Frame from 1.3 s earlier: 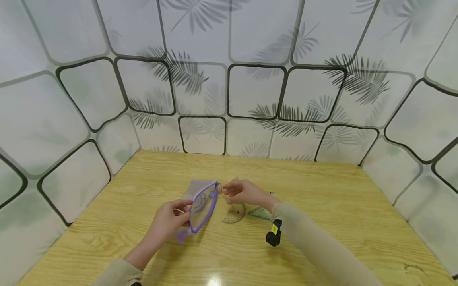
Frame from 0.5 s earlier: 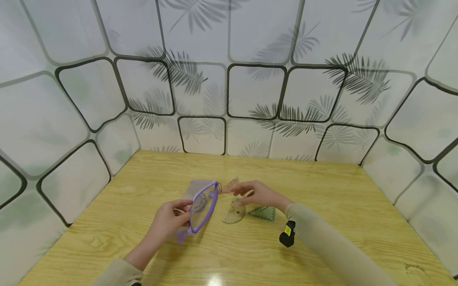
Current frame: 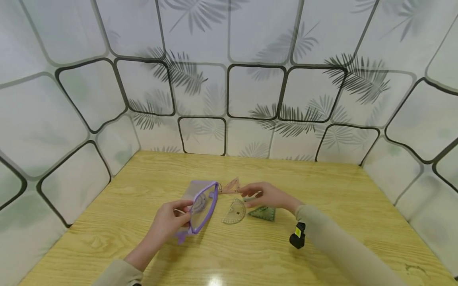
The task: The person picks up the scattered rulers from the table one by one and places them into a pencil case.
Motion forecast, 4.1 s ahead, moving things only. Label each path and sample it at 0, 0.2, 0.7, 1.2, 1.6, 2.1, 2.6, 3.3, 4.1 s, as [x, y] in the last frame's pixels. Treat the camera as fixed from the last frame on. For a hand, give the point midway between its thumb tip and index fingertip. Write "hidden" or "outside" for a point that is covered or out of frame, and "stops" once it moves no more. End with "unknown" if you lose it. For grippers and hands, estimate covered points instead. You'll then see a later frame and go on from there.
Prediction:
right hand: [242, 197] [246, 198] [254, 201] [260, 203] [262, 206] [261, 210] [263, 211] [265, 212] [268, 210]

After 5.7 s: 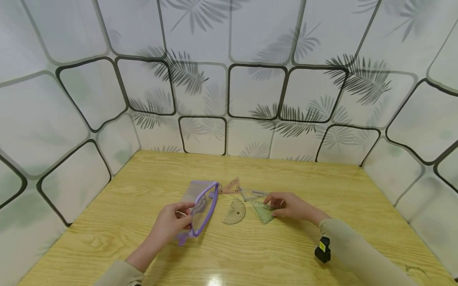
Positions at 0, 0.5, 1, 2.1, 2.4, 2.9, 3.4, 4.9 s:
green triangle ruler: [264, 212] [263, 212] [263, 213] [255, 208] [250, 206] [241, 205] [230, 206] [210, 205]
right hand: [267, 208] [267, 206] [268, 208] [260, 205] [256, 203] [249, 202] [238, 202] [217, 201]

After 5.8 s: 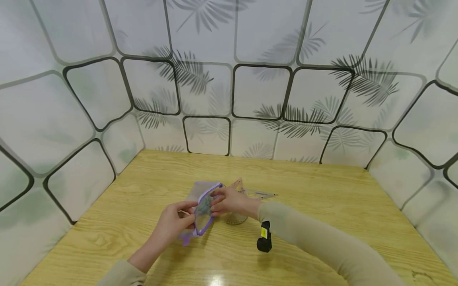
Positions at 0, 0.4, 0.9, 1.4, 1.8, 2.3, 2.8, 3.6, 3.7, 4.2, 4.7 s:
right hand: [211, 202] [213, 203] [214, 202] [219, 202] [221, 198] [225, 197] [230, 193] [239, 186] [239, 186] [245, 183] [249, 186]

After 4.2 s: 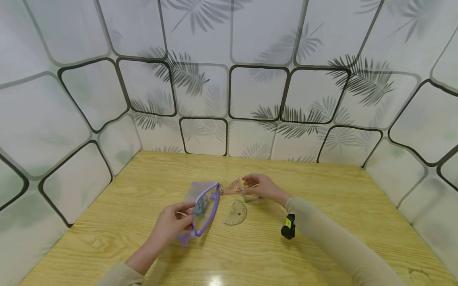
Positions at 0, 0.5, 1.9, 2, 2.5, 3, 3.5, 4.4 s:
right hand: [242, 184] [246, 187] [249, 194] [249, 194] [251, 194] [253, 195] stops

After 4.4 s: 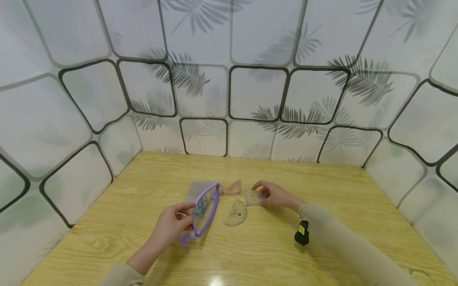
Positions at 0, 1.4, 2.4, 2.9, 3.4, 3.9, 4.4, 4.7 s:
clear lavender triangle ruler: [253, 199] [254, 200] [250, 194] [246, 195] [245, 196] [241, 196] [237, 196] [233, 197]
left hand: [194, 212] [192, 213] [192, 207] [191, 206] [192, 205] stops
right hand: [255, 196] [258, 197] [255, 191] [251, 193] [250, 193] [247, 193] [243, 194] [239, 195]

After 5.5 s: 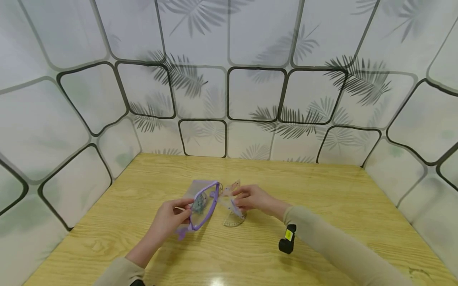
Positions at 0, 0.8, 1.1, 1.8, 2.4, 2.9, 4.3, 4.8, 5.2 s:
clear lavender triangle ruler: [228, 201] [220, 202] [216, 202] [210, 201] [204, 201] [203, 203] hidden hidden hidden
right hand: [233, 198] [224, 198] [221, 199] [216, 197] [210, 197] [209, 198] [217, 194] [222, 190] [224, 187]

